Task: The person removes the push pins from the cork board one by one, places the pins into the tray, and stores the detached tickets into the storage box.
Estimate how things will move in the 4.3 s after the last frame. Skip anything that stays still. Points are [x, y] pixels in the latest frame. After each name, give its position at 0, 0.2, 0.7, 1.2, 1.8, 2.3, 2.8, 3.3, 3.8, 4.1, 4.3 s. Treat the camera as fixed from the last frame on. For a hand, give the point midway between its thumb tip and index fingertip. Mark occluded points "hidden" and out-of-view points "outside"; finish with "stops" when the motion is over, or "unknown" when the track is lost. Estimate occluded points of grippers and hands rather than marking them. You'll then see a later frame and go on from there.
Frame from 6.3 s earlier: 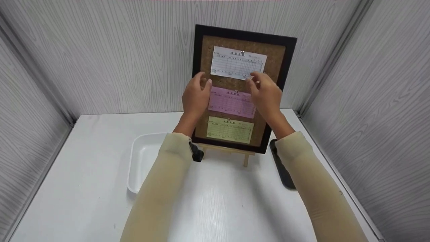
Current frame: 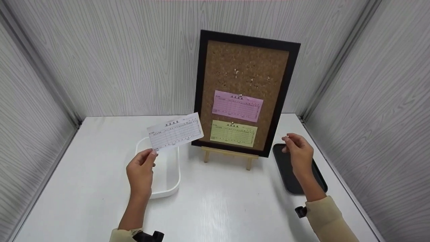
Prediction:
white paper ticket: hidden [166, 139] [155, 147] [152, 151] [158, 161] [157, 167] stops
small metal push pin: hidden [293, 143] [299, 155] [299, 160] [298, 164] [296, 169] [295, 171] hidden hidden hidden hidden

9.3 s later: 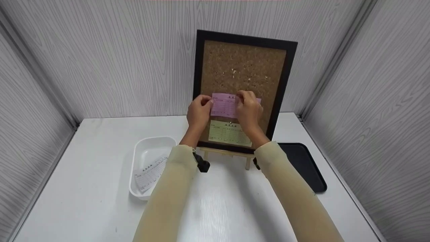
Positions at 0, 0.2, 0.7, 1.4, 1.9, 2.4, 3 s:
pink paper ticket: [234, 107] [235, 107] [235, 107] [231, 109] [230, 110] [229, 110] [212, 112]
small metal push pin: [237, 95] [237, 96] [237, 96] [235, 99] [235, 102] [242, 107] [259, 125]
left hand: [209, 96] [209, 96] [209, 96] [208, 97] [206, 97] [204, 99] [188, 108]
right hand: [235, 92] [235, 92] [234, 93] [232, 97] [232, 101] [239, 105] [254, 121]

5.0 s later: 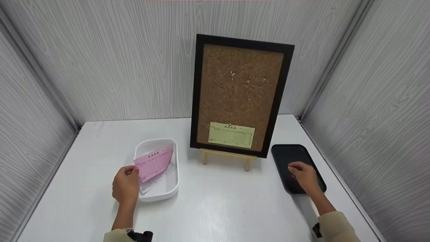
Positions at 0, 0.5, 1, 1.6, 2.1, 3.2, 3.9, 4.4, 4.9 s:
pink paper ticket: [154, 163] [147, 167] [154, 169] [155, 173] stops
left hand: [131, 164] [124, 168] [133, 168] [136, 166] [153, 153] [197, 134] [207, 122] [211, 120] [212, 121]
right hand: [286, 163] [285, 164] [288, 166] [290, 167] [287, 160] [259, 142] [238, 134] [229, 126] [226, 122]

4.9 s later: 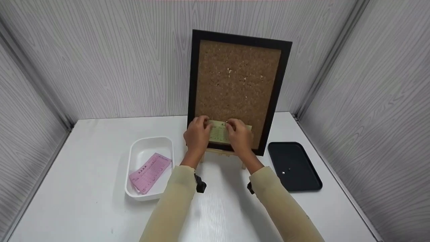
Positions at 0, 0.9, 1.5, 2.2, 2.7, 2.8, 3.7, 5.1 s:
yellow paper ticket: [228, 133] [227, 133] [226, 133] [228, 132] [229, 132] [228, 132] [210, 135] [159, 156]
small metal push pin: [227, 122] [227, 123] [226, 124] [227, 124] [231, 126] [231, 126] [250, 138] [282, 160]
left hand: [208, 118] [208, 119] [208, 119] [206, 120] [206, 122] [205, 122] [182, 132] [132, 157]
right hand: [223, 120] [223, 121] [222, 121] [222, 122] [226, 124] [227, 125] [247, 136] [279, 157]

